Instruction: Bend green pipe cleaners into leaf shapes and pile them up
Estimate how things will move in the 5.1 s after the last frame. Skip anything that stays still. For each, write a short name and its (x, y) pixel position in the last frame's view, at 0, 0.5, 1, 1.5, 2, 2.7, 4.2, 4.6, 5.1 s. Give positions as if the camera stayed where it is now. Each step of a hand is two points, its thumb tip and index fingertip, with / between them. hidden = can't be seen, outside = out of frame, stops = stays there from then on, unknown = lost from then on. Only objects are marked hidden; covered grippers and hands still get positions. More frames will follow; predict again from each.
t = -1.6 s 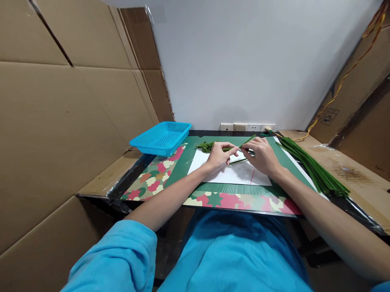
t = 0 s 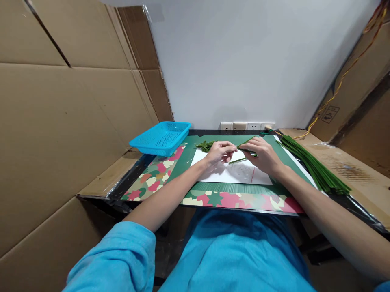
right hand: (242, 150)/(237, 151) (245, 151)/(239, 149) (246, 152)/(239, 153) (239, 146)/(246, 157) (245, 148)/(245, 150) (244, 148)/(241, 152) (241, 161)/(243, 166) (235, 156)/(238, 161) (238, 150)/(240, 160)

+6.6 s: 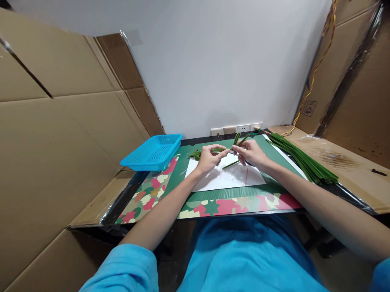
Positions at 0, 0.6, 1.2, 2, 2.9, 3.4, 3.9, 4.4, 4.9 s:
green pipe cleaner: (235, 144) (230, 151) (229, 150) (228, 153) (233, 151) (229, 146) (228, 145) (225, 132) (229, 121)
left hand: (232, 151)/(228, 151) (231, 151)/(229, 151) (232, 151)/(229, 155) (233, 151)/(227, 156) (237, 156)/(235, 161) (231, 146)/(229, 152) (227, 149)/(228, 152) (226, 131)/(228, 136) (230, 119)/(230, 126)
right hand: (231, 146)/(235, 154) (226, 158)/(232, 164) (227, 154)/(233, 162) (227, 150)/(233, 154) (234, 146)/(232, 151) (232, 144)/(232, 143) (233, 146)/(234, 140) (227, 127)/(231, 127) (240, 120)/(241, 122)

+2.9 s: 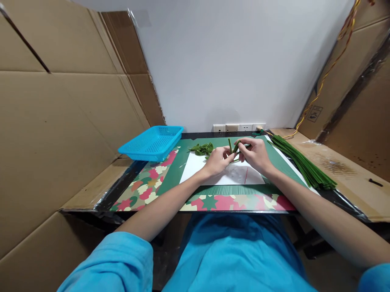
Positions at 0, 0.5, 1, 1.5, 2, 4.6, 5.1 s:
green pipe cleaner: (235, 148) (232, 143) (230, 141) (228, 129) (233, 118) hidden (241, 146)
left hand: (238, 154)/(235, 158) (234, 142)/(231, 149) (230, 146)/(229, 149) (229, 127)/(231, 133) (234, 116)/(234, 123) unknown
right hand: (237, 143)/(234, 148) (235, 141)/(234, 140) (236, 143)/(237, 138) (231, 124)/(235, 124) (245, 118)/(245, 120) unknown

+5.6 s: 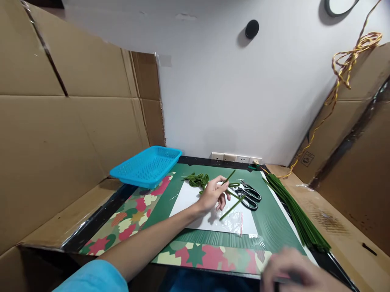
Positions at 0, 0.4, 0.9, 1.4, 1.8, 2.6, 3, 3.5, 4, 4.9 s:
green pipe cleaner: (225, 184) (222, 179) (225, 185) (232, 180) (228, 183) (228, 185) (230, 187) stops
left hand: (230, 183)/(227, 187) (224, 179)/(221, 184) (230, 186)/(226, 188) (237, 181)/(231, 181) (232, 182)/(229, 184) (231, 182)/(230, 186) (235, 185)/(231, 188) (233, 185)/(231, 188) (237, 188)/(232, 191) (238, 189)/(231, 192)

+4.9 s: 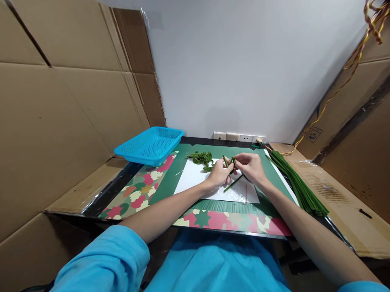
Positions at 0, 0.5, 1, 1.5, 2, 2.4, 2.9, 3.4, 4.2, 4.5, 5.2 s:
left hand: (239, 161)/(231, 164) (238, 158)/(231, 161) (238, 159)/(232, 163) (237, 161)/(234, 165) (242, 163)/(236, 167) (239, 159)/(236, 163) (243, 166)/(240, 171) (240, 167)/(237, 172) (241, 162)/(238, 169) (239, 159)/(235, 165) (239, 161)/(237, 167)

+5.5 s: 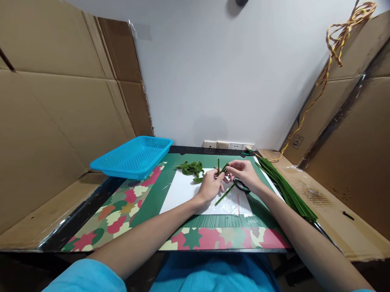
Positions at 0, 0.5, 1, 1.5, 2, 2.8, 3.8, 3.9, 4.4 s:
left hand: (229, 170)/(228, 177) (229, 170)/(226, 173) (227, 168)/(224, 173) (218, 165)/(215, 163) (220, 165)/(219, 164) (221, 167)/(221, 165) (222, 168)/(221, 167) stops
right hand: (226, 167)/(228, 170) (225, 164)/(227, 166) (223, 163)/(225, 166) (221, 167)/(223, 168) (224, 164)/(222, 165) (224, 165)/(223, 165) (223, 166)/(220, 160) (223, 166)/(219, 161) (224, 165)/(222, 164)

